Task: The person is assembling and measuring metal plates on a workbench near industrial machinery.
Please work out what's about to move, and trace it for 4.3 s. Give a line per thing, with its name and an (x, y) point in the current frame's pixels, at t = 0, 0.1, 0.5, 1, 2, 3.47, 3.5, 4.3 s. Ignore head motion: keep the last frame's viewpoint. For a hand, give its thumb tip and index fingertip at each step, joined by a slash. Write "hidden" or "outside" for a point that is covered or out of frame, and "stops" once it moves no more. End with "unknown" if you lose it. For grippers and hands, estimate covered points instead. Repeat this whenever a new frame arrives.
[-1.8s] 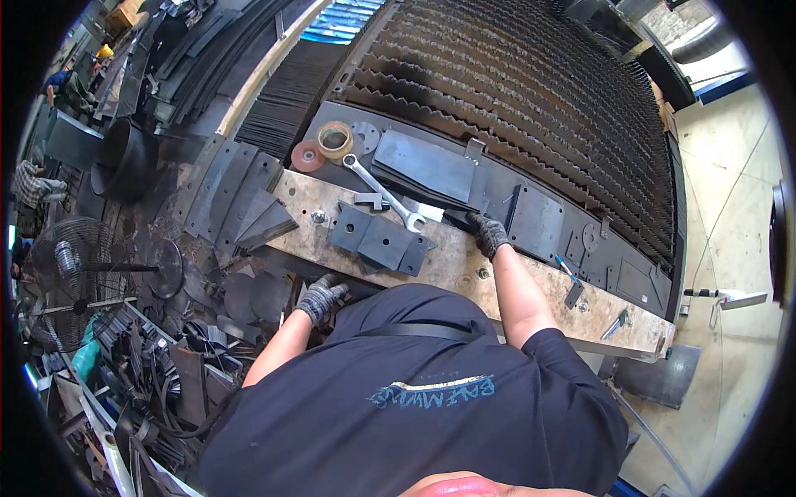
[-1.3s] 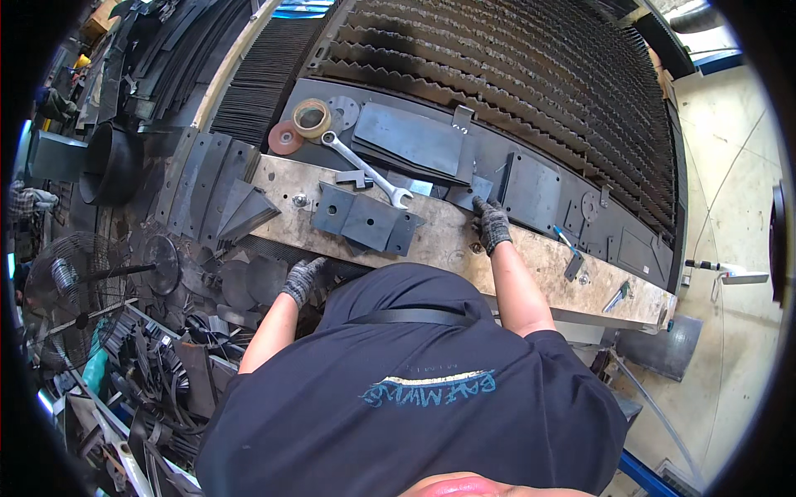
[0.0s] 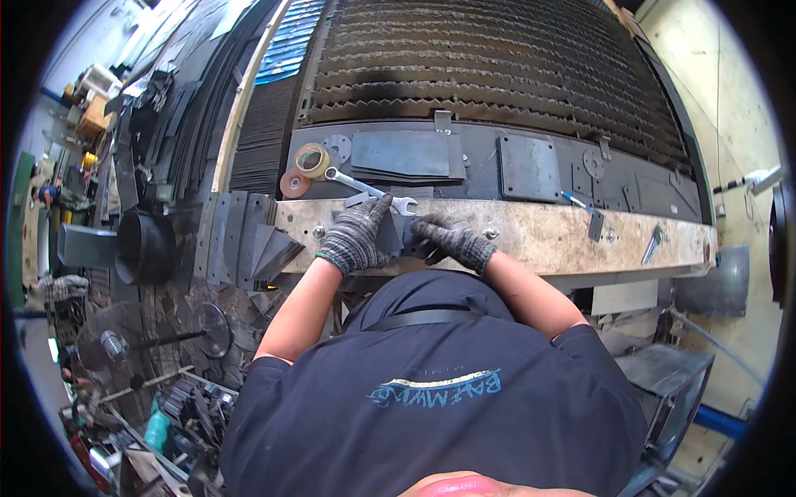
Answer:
left hand: (389, 256)/(387, 195) (379, 256)/(387, 200) (380, 253)/(401, 208) (376, 254)/(390, 196) (400, 239)/(409, 219) (408, 240)/(388, 209) (407, 238)/(389, 209) (399, 239)/(389, 213)
right hand: (422, 227)/(417, 228) (443, 221)/(437, 224) (490, 256)/(485, 258) (469, 261)/(470, 257) (424, 228)/(417, 209) (473, 179)/(475, 171) (471, 178)/(473, 170) (528, 244)/(532, 230)

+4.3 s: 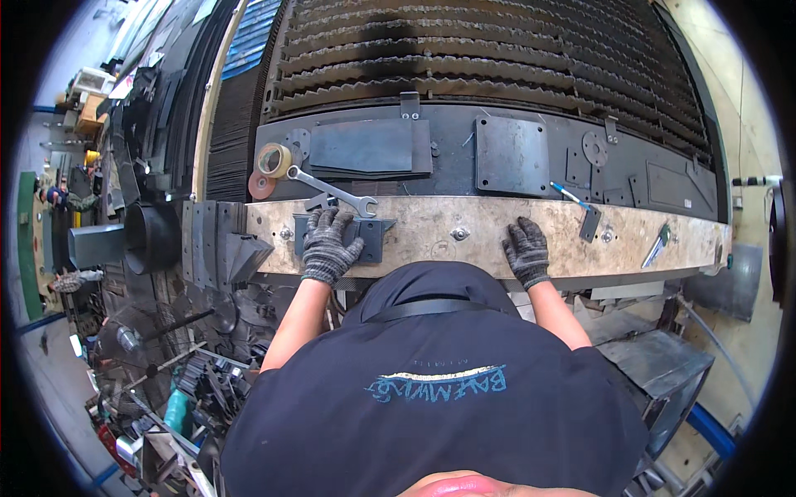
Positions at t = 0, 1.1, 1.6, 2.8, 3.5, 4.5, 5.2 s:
left hand: (358, 243)/(347, 216) (355, 236)/(320, 200) (355, 245)/(329, 207) (358, 232)/(329, 204) stops
right hand: (507, 242)/(513, 226) (502, 242)/(507, 224) (543, 238)/(547, 225) (544, 234)/(549, 220) stops

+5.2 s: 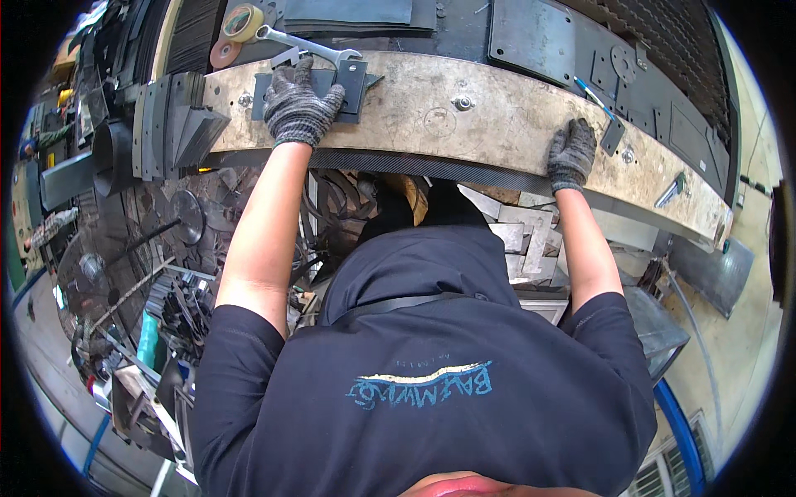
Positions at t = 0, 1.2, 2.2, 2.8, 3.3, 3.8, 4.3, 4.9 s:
flat metal file: hidden hidden hidden hidden hidden (351, 143) (547, 106) (556, 110)
left hand: (337, 89)/(307, 58) (331, 85)/(296, 59) (342, 214)/(338, 213) (378, 167)/(371, 177) (361, 204)/(358, 202) (389, 188)/(385, 166) (366, 131)/(377, 129) (332, 103)/(348, 113)
right hand: (558, 132)/(572, 121) (536, 138)/(539, 112) (446, 99)/(447, 69) (438, 101)/(436, 83) (450, 108)/(447, 82) (404, 149)/(395, 139) (532, 114)/(527, 118) (552, 116)/(543, 119)

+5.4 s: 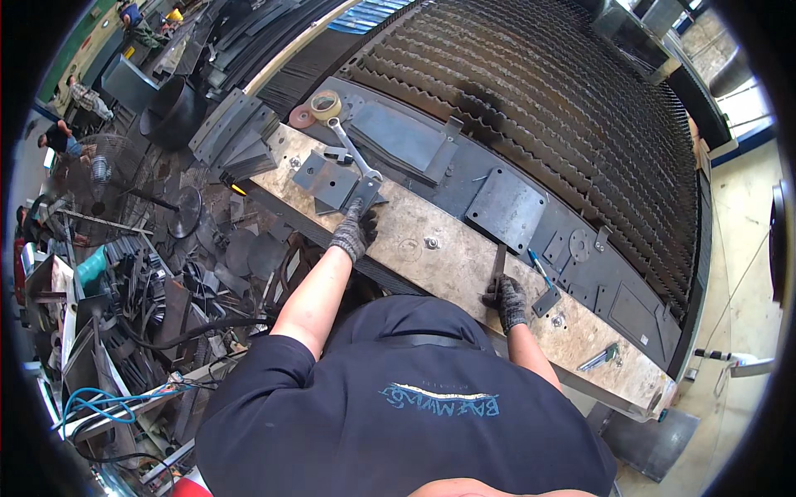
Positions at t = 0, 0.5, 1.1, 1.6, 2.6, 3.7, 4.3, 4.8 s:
left hand: (358, 198)/(370, 212) (365, 223)/(371, 231) (286, 271)/(283, 273) (293, 224)/(298, 228) (268, 282)/(265, 280) (271, 286)/(269, 281) (280, 250)/(276, 246) (352, 192)/(320, 154)
right hand: (502, 275)/(496, 277) (499, 275)/(505, 277) (354, 223)/(374, 167) (357, 218)/(376, 172) (359, 225)/(389, 184) (354, 228)/(389, 182) (354, 228)/(388, 183) (476, 303)/(501, 286)

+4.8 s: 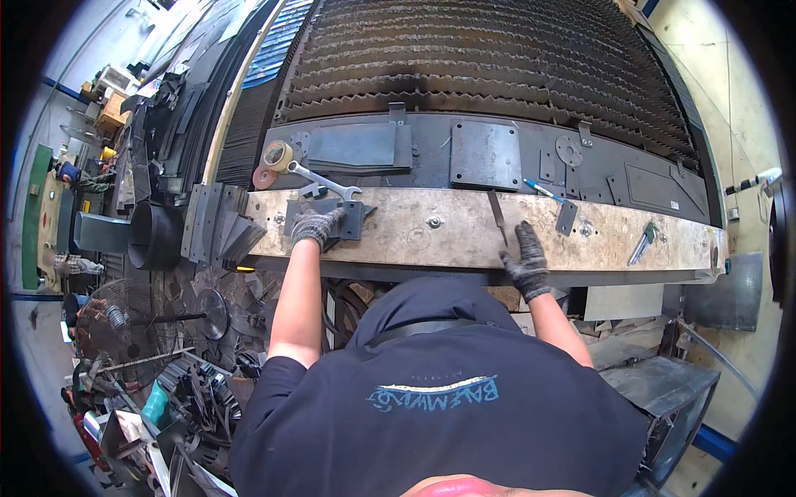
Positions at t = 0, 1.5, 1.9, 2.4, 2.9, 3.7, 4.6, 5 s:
left hand: (342, 215)/(297, 197) (353, 163)/(357, 168) (353, 154)/(364, 161) (355, 162)/(360, 169) (408, 189)/(405, 192) (396, 183)/(383, 189) (375, 180)/(348, 178) (369, 177)/(346, 177)
right hand: (504, 254)/(518, 226) (528, 260)/(537, 237) stops

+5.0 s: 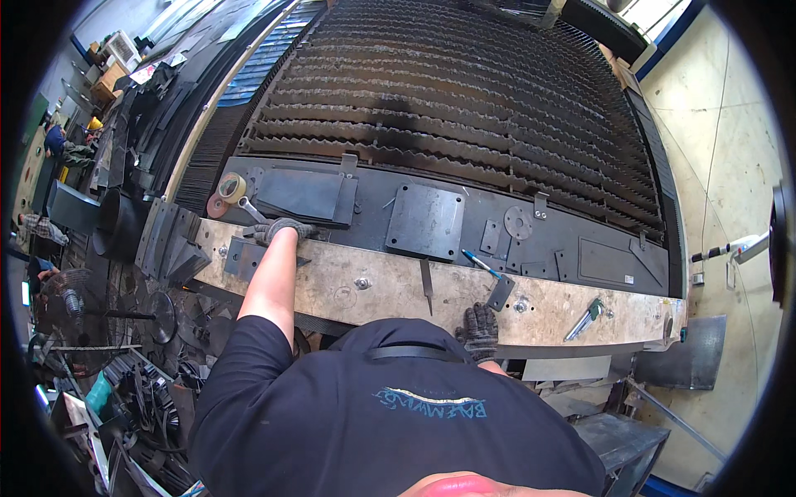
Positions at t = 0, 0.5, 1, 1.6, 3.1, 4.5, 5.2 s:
thin shiny metal sheet: hidden hidden hidden hidden (381, 281) (394, 247) (359, 256)
left hand: (312, 225)/(292, 220) (318, 229)/(301, 227) (299, 229)/(287, 228) (304, 230)/(295, 225) (361, 296)/(374, 280) (347, 271)/(352, 253) (360, 266)/(374, 259)
right hand: (458, 330)/(469, 310) (459, 330)/(469, 309) (457, 329)/(468, 309) (458, 329)/(469, 309) (401, 302)/(401, 273) (412, 259)/(403, 256) (446, 243)/(378, 244)

